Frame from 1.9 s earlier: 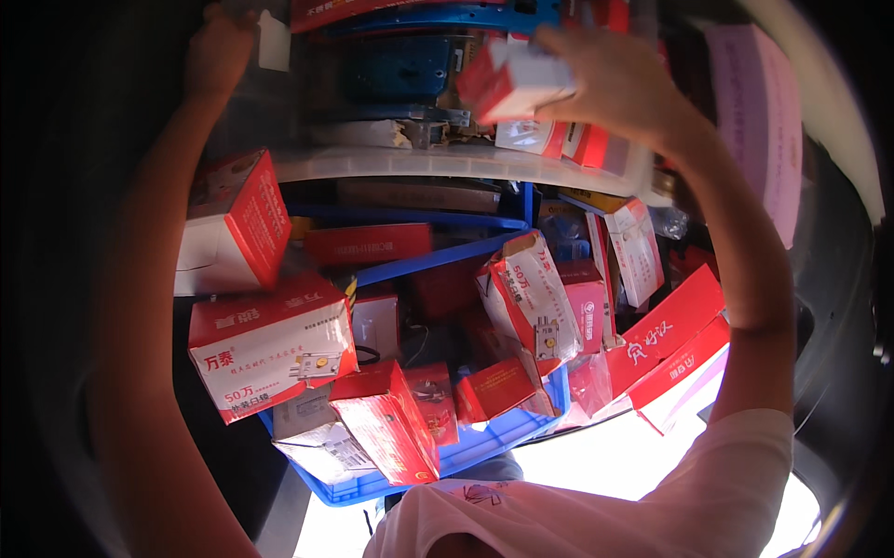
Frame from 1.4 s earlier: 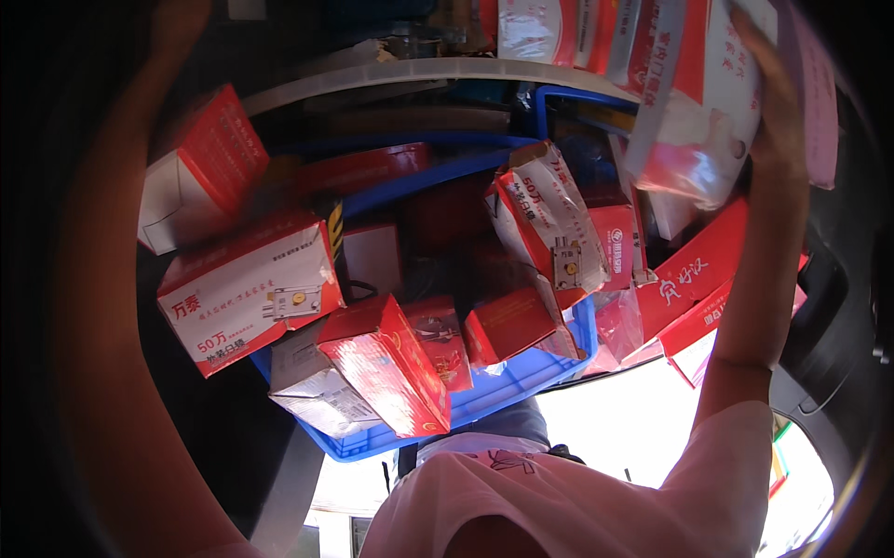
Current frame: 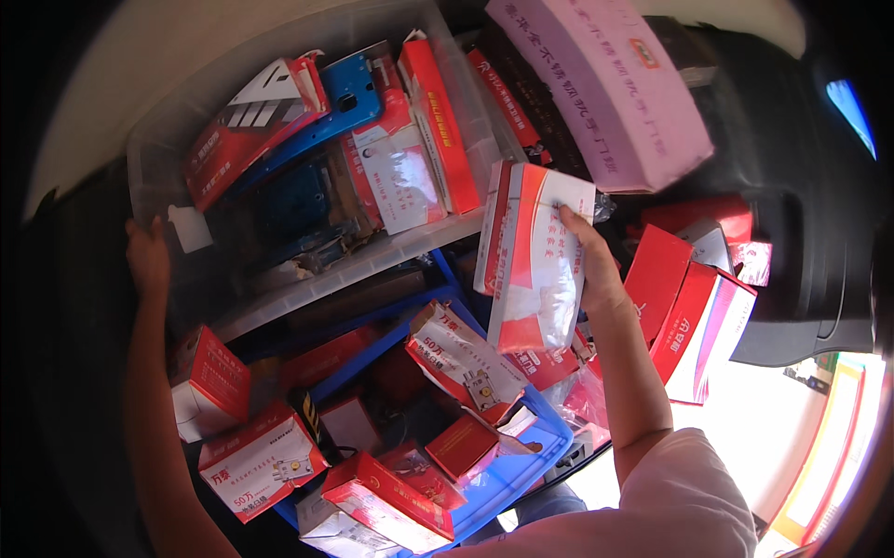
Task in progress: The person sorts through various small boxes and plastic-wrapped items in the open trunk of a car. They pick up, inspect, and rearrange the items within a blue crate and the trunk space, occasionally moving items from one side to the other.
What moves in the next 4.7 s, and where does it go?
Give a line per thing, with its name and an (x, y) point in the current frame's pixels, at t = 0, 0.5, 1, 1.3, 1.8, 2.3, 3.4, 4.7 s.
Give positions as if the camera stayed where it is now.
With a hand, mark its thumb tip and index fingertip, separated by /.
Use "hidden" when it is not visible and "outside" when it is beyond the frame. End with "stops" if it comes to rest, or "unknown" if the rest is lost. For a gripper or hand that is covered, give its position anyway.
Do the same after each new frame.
banded pair of red-and-white flat boxes: (535, 255) (614, 450) (588, 485) (524, 508) outside outside outside outside
single red-and-white flat box: (585, 279) (585, 279) (585, 279) (562, 239) (585, 428) outside (306, 543) (317, 538)
stack of blue metal lock bodies: (291, 209) (291, 209) (291, 209) (291, 209) (291, 209) (291, 209) (267, 243) (244, 222)
worn white lock package: (286, 272) (286, 272) (286, 272) (286, 272) (286, 272) (286, 272) (286, 272) (279, 238)
left hand: (156, 214)/(141, 222) (157, 210)/(151, 216) (593, 498)/(551, 436) (494, 533)/(499, 468) (431, 532)/(444, 484) outside/(330, 525) (301, 535)/(317, 512) (291, 529)/(312, 517)
right hand: (565, 210)/(540, 213) (648, 432)/(628, 419) (614, 462)/(580, 434) (565, 273)/(587, 219) (605, 491)/(560, 387) (329, 183)/(338, 159) (288, 248)/(283, 204) (295, 220)/(239, 206)

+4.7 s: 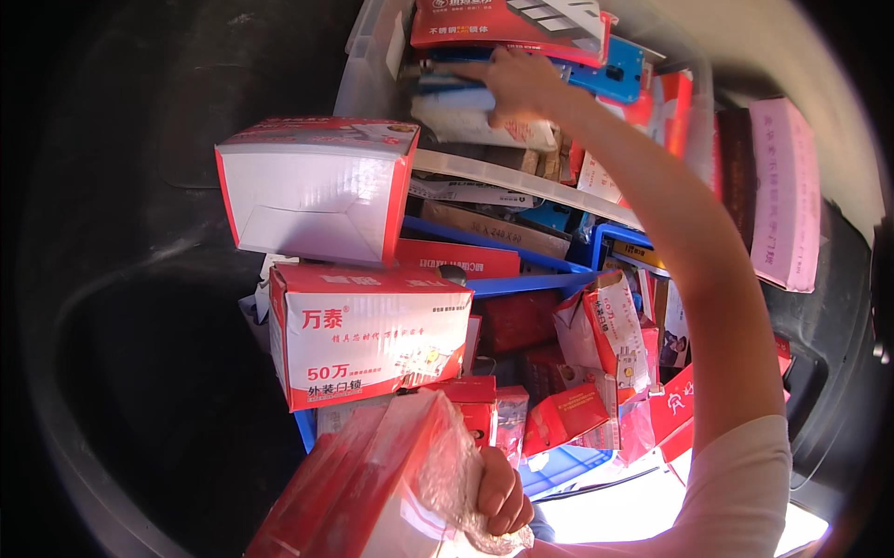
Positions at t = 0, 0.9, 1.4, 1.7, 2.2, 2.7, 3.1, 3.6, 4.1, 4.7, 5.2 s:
banded pair of red-and-white flat boxes: (335, 495) (382, 500) (411, 478) (545, 453) (637, 496) outside (574, 550) (647, 513) (588, 143) (474, 154) (474, 154)
single red-and-white flat box: (426, 474) (463, 456) (484, 438) (569, 371) (600, 490) (510, 551) (544, 540) (685, 462) (571, 90) (479, 130) (479, 130)
stack of blue metal lock bodies: (458, 84) (482, 67) (495, 72) stops
worn white lock package: (482, 123) (486, 100) stops
left hand: (373, 448)/(441, 440) (412, 456)/(482, 473) (412, 430)/(462, 387) (552, 510)/(511, 433) (612, 551)/(584, 458) outside/(493, 537) (224, 364)/(217, 335) (195, 46)/(195, 3) (293, 29)/outside (395, 16)/outside (403, 6)/outside
right hand: (497, 120)/(450, 69) (534, 112)/(511, 58) (595, 502)/(596, 343) (569, 532)/(626, 405) (636, 527)/(625, 475) outside/(546, 539) outside/(570, 547) (633, 553)/(700, 500) (619, 155)/(589, 76) (517, 123)/(528, 110) (527, 139)/(541, 128)

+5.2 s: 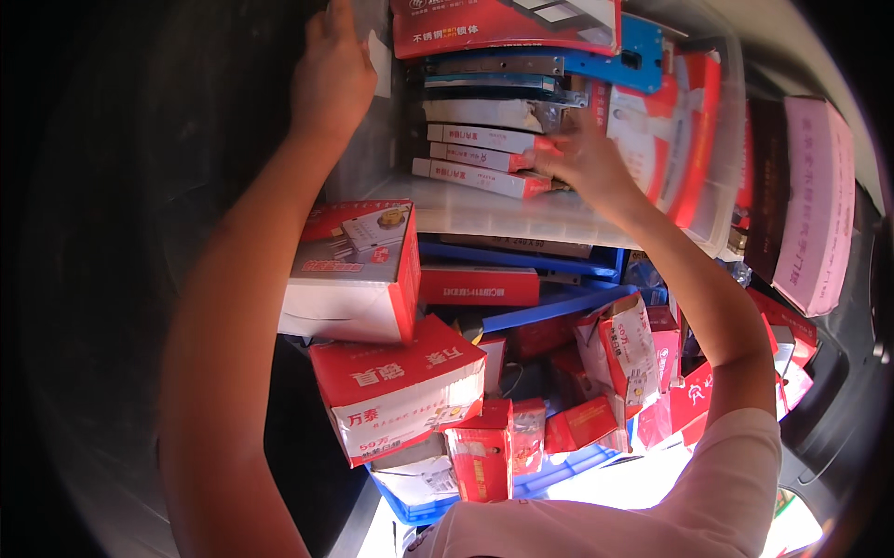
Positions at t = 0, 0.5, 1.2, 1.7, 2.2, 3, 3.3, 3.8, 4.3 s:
single red-and-white flat box: (489, 138) (472, 130) (491, 133) stops
torn red-and-white lock box: (620, 352) (620, 352) (620, 352) (620, 352) (595, 345) (572, 332) stops
left hand: (367, 36)/outside (361, 43)/outside (353, 44)/outside (346, 37)/outside (347, 25)/outside (347, 29)/outside (341, 22)/outside (339, 35)/outside (352, 37)/outside
right hand: (537, 152)/(552, 131) (490, 143)/(520, 139) (488, 131)/(543, 99) (665, 217)/(667, 187) (587, 386)/(624, 338) (667, 288)/(665, 276) (585, 228)/(578, 216) (581, 211)/(575, 207) (674, 352)/(676, 343)

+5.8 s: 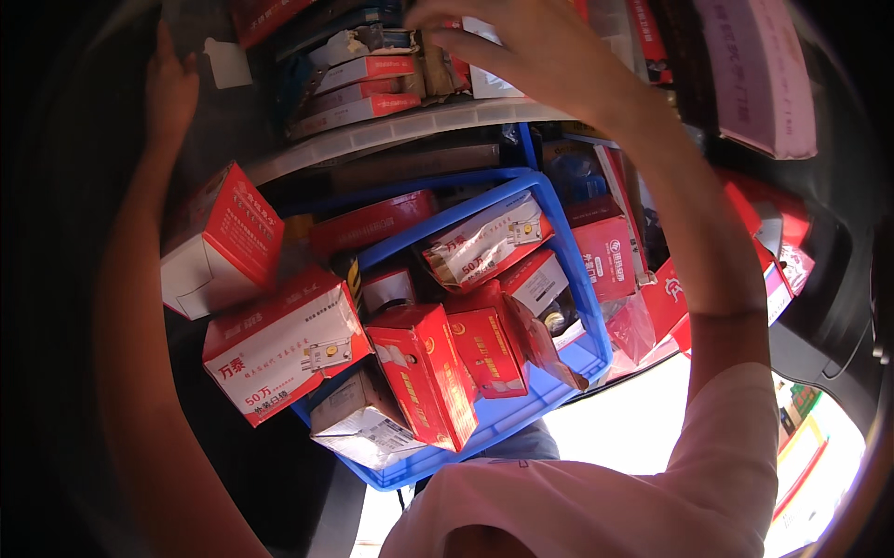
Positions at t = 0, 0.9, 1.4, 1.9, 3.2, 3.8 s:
flat brown cardboard box: (415, 163) (415, 163) (415, 163) (415, 163) (409, 178) outside
left hand: (191, 48)/(164, 22) (172, 59)/(148, 41) (170, 64)/(145, 43) (178, 59)/(153, 26) (187, 59)/(159, 26) (191, 58)/(161, 25)
right hand: (454, 35)/(438, 15) (625, 166)/(635, 147) (626, 156)/(626, 128) (544, 169)/(528, 146) (497, 194)/(469, 151) (592, 24)/(597, 8)

